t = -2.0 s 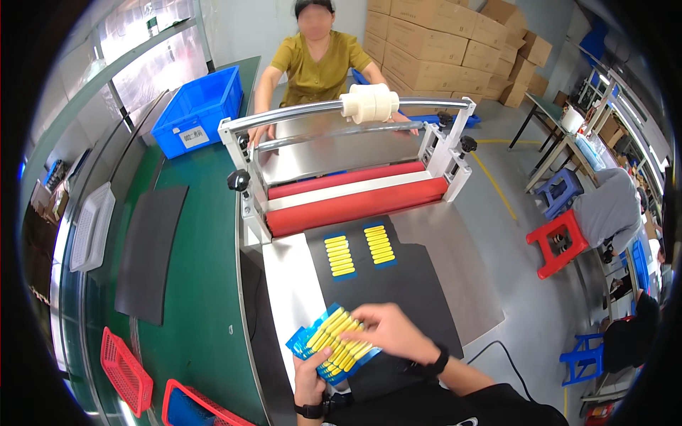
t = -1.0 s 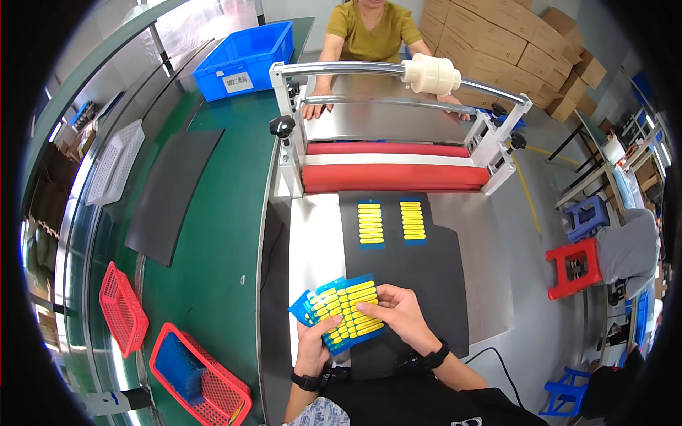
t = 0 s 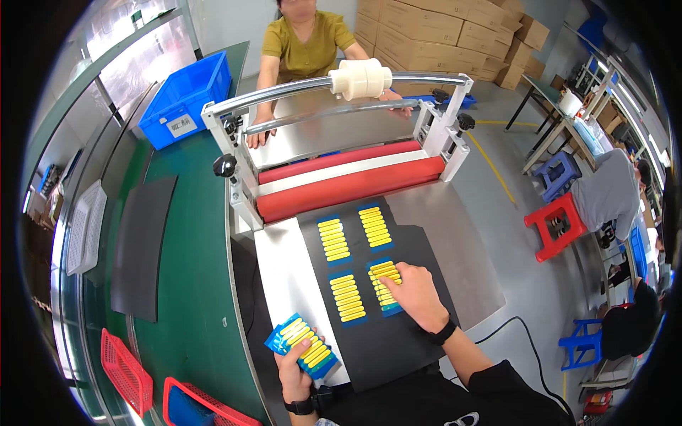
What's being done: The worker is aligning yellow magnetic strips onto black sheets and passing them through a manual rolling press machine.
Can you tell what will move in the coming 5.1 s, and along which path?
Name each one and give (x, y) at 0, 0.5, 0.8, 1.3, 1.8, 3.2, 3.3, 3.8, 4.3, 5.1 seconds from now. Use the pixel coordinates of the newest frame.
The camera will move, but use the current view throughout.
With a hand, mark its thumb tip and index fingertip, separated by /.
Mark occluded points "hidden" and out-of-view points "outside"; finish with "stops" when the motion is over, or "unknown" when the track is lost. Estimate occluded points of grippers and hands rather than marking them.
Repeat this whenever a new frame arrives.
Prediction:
stack of blue cards with yellow strips: (303, 345) (305, 344) (306, 343) (318, 339) (315, 347) (294, 352) (293, 352) (293, 349) (294, 347) (307, 355)
blue card with yellow strips: (375, 227) (375, 227) (375, 227) (375, 227) (375, 227) (375, 227) (375, 227) (375, 227) (375, 227) (363, 218)
blue card with yellow strips: (347, 297) (347, 297) (347, 297) (347, 297) (347, 297) (347, 297) (347, 297) (347, 297) (347, 297) (333, 285)
blue card with yellow strips: (384, 288) (381, 279) (381, 279) (381, 279) (381, 279) (381, 279) (381, 279) (381, 279) (381, 279) (377, 275)
blue card with yellow strips: (388, 283) (413, 272) (424, 266) (421, 264) (411, 263) stops
blue card with yellow strips: hidden hidden hidden hidden hidden (356, 345) (360, 343) (392, 326) stops
blue card with yellow strips: hidden hidden hidden hidden hidden (354, 340) (357, 338) (393, 319) (419, 310) (422, 312)
left hand: (307, 342)/(297, 325) (309, 338)/(298, 321) (309, 336)/(298, 319) (326, 337)/(315, 315) (315, 349)/(306, 325) (303, 348)/(290, 329) (303, 348)/(290, 328) (302, 344)/(289, 324) (303, 341)/(289, 322) (320, 352)/(306, 329)
right hand: (382, 277)/(395, 276) (410, 267)/(422, 261) (422, 263)/(434, 256) (418, 266)/(427, 252) (329, 351)/(331, 335) (355, 344)/(365, 340) (358, 341)/(371, 339) (391, 322)/(408, 320) (417, 316)/(436, 310) (444, 310)/(445, 308)

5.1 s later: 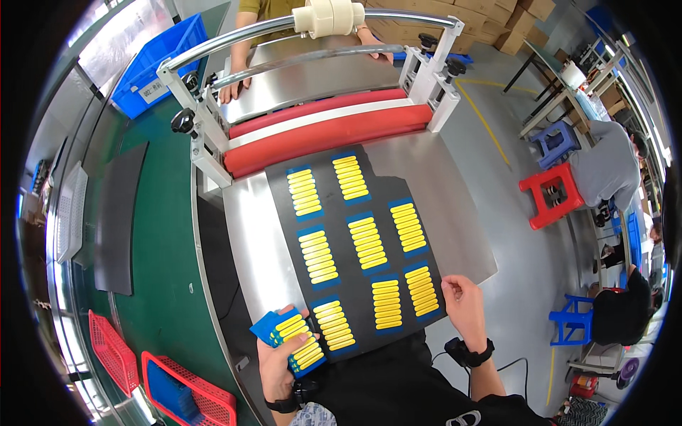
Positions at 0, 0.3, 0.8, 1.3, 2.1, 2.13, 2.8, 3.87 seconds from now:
black sheet with notched corner: (355, 247) (351, 246) (351, 240) (305, 73) stops
rectangular black sheet: (118, 219) (118, 219) (118, 219) (118, 219) (104, 269) (105, 266) (189, 316) (368, 262)
stack of blue cards with yellow strips: (292, 341) (293, 343) (291, 358) (275, 373) (267, 384) (268, 382) (283, 383) (295, 318)
blue card with yellow strips: (305, 193) (301, 192) (295, 191) (233, 166) (233, 166) (233, 166) (233, 166) hidden
blue card with yellow strips: (351, 177) (348, 177) (342, 176) (260, 161) (260, 161) (260, 161) (260, 161) hidden
blue card with yellow strips: (318, 257) (316, 258) (308, 254) (235, 276) (235, 276) (235, 276) (235, 276) hidden
blue card with yellow strips: (368, 243) (366, 243) (358, 240) (272, 273) (272, 273) (272, 273) (272, 273) hidden
blue card with yellow strips: (408, 227) (409, 227) (400, 226) (304, 270) (304, 270) (304, 270) (304, 270) hidden
blue card with yellow strips: (335, 325) (334, 325) (327, 318) (300, 227) (273, 89) stops
blue card with yellow strips: (387, 305) (384, 302) (379, 294) (311, 78) stops
blue card with yellow strips: (422, 291) (417, 288) (415, 280) (330, 74) stops
left hand: (306, 337)/(289, 310) (305, 339)/(287, 315) (300, 349)/(282, 325) (280, 370)/(269, 347) (270, 386)/(264, 361) (271, 385)/(265, 360) (262, 375)/(259, 356) (310, 309)/(292, 292)
right hand: (445, 284)/(446, 281) (444, 281)/(445, 280) (445, 284)/(445, 282) (214, 354)/(214, 338) (107, 308)/(118, 307) (108, 307)/(118, 305) (162, 304)/(165, 307) (445, 297)/(456, 298)

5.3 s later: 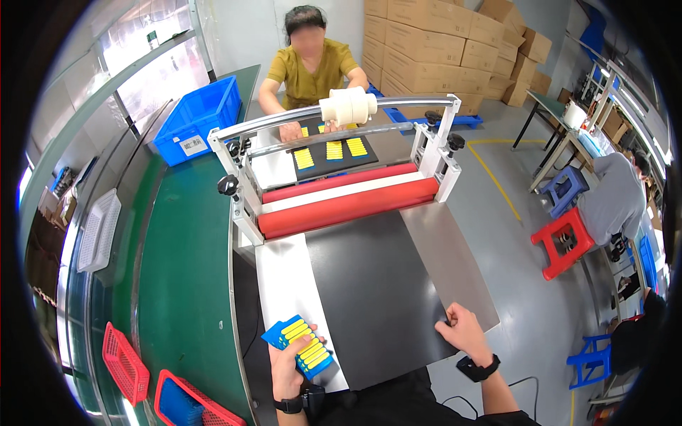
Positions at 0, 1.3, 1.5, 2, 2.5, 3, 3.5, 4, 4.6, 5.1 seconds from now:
blue card with yellow strips: hidden hidden hidden hidden (335, 252) (341, 250) (364, 243) stops
blue card with yellow strips: hidden hidden hidden hidden (340, 250) (346, 244) (371, 236) (394, 231) (394, 231) (389, 235)
right hand: (443, 321)/(450, 324) (312, 340)/(313, 331) (310, 340)/(312, 331) (313, 336)/(313, 328) (332, 250)/(332, 246) (345, 244)/(352, 237) (374, 237)/(380, 231) (387, 233)/(399, 224) (394, 227)/(403, 215) (320, 346)/(322, 332)

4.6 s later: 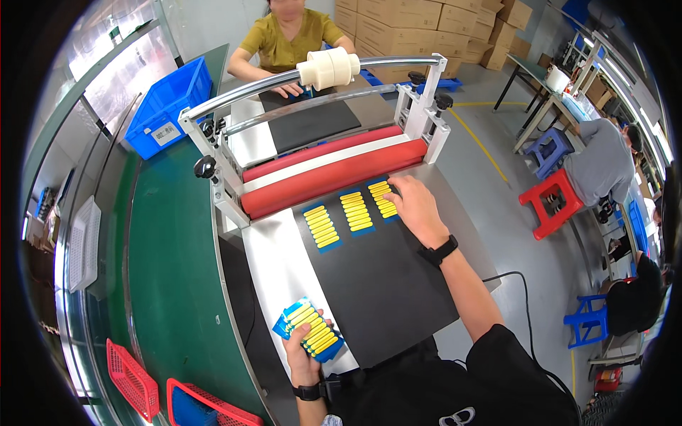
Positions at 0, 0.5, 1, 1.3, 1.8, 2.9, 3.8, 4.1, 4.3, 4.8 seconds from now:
stack of blue cards with yellow strips: (310, 330) (308, 327) (299, 330) (299, 328) (300, 327) (287, 344) stops
blue card with yellow strips: hidden hidden hidden hidden hidden (347, 283) (376, 269) stops
blue card with yellow strips: hidden hidden hidden hidden hidden (353, 279) (405, 253) stops
left hand: (306, 325)/(305, 308) (304, 326)/(296, 308) (302, 332)/(288, 314) (303, 332)/(288, 312) (304, 332)/(290, 313) (285, 331)/(279, 318) stops
right hand: (384, 196)/(393, 182) (320, 331)/(319, 316) (319, 334)/(311, 313) (306, 325)/(308, 310) (309, 317)/(311, 311) (343, 277)/(351, 275) (403, 252)/(413, 246) (409, 243)/(418, 235) (410, 259)/(420, 251) unknown

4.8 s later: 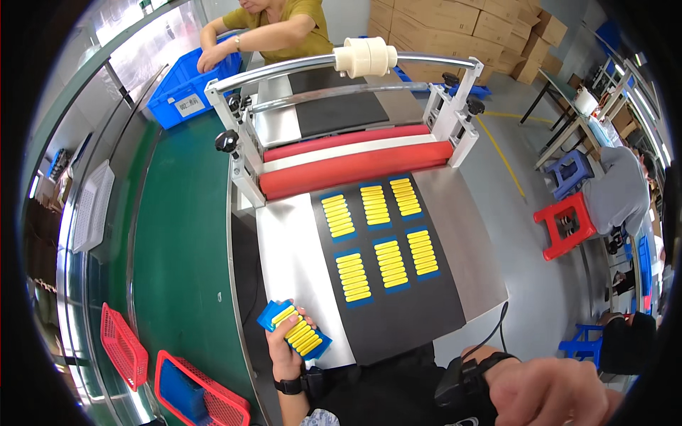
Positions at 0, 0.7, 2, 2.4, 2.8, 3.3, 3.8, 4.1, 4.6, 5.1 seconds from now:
stack of blue cards with yellow strips: (295, 329) (310, 337) (305, 340) (298, 337) (299, 336) (299, 339) (301, 337) (302, 337) (306, 339) (328, 340)
blue card with yellow strips: hidden hidden (350, 339) (361, 334) (366, 331) (369, 328) stops
blue card with yellow strips: hidden hidden (359, 336) (370, 332) (373, 329) (400, 317) (405, 310) stops
blue card with yellow strips: hidden hidden (363, 335) (374, 331) (377, 327) (405, 311) (416, 307) (434, 299) (435, 299) (440, 300)
left hand: (295, 316)/(290, 302) (311, 323)/(311, 316) (314, 338)/(307, 317) (305, 333)/(299, 313) (305, 333)/(298, 312) (302, 336)/(295, 314) (304, 334)/(298, 312) (305, 333)/(299, 311) (313, 332)/(307, 313) (339, 333)/(331, 312)

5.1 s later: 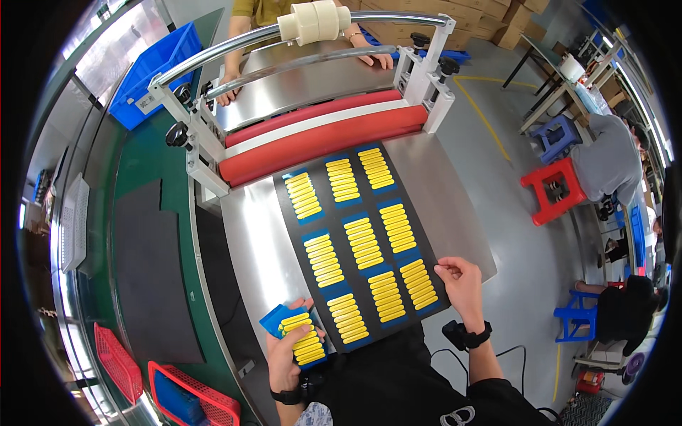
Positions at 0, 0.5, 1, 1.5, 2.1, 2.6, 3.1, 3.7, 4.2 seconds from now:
black sheet with notched corner: (152, 275) (152, 275) (152, 275) (152, 275) (152, 275) (146, 292) (198, 298) (366, 274) (377, 245)
rectangular black sheet: (360, 243) (363, 239) (339, 202) stops
stack of blue cards with yellow strips: (297, 334) (303, 329) (282, 317) (262, 343) (252, 372) (254, 374) (270, 395) (272, 344) (306, 334)
blue card with yellow strips: (304, 196) (307, 192) (235, 147) (235, 147) (235, 147) (235, 147) (235, 147) (235, 147) hidden
blue card with yellow strips: (343, 180) (347, 175) (259, 137) (259, 137) (259, 137) (259, 137) (259, 137) (259, 137) hidden
blue card with yellow strips: (376, 168) (382, 162) (280, 130) (280, 130) (280, 130) (280, 130) (280, 130) hidden hidden
blue card with yellow strips: (324, 260) (327, 257) (263, 65) stops
blue card with yellow strips: (363, 243) (367, 240) (289, 57) stops
blue card with yellow strips: (397, 228) (402, 225) (377, 186) stops
blue card with yellow strips: (347, 318) (351, 315) (270, 88) stops
blue card with yellow strips: (386, 296) (390, 293) (300, 78) stops
blue card with yellow strips: (419, 284) (424, 282) (324, 71) stops
left hand: (307, 327)/(300, 303) (312, 320)/(301, 298) (284, 300)/(270, 282) (260, 331)/(253, 314) (249, 363)/(246, 352) (250, 362)/(252, 355) (284, 412)/(296, 395) (279, 340)/(274, 306) (317, 327)/(315, 296)
right hand: (438, 268)/(441, 263) (444, 265)/(445, 261) (466, 230)/(465, 224) (343, 315)/(340, 302) (161, 355)/(180, 327) (139, 337)/(129, 308) (166, 346)/(104, 283) (439, 302)/(433, 255) (444, 271)/(440, 231)

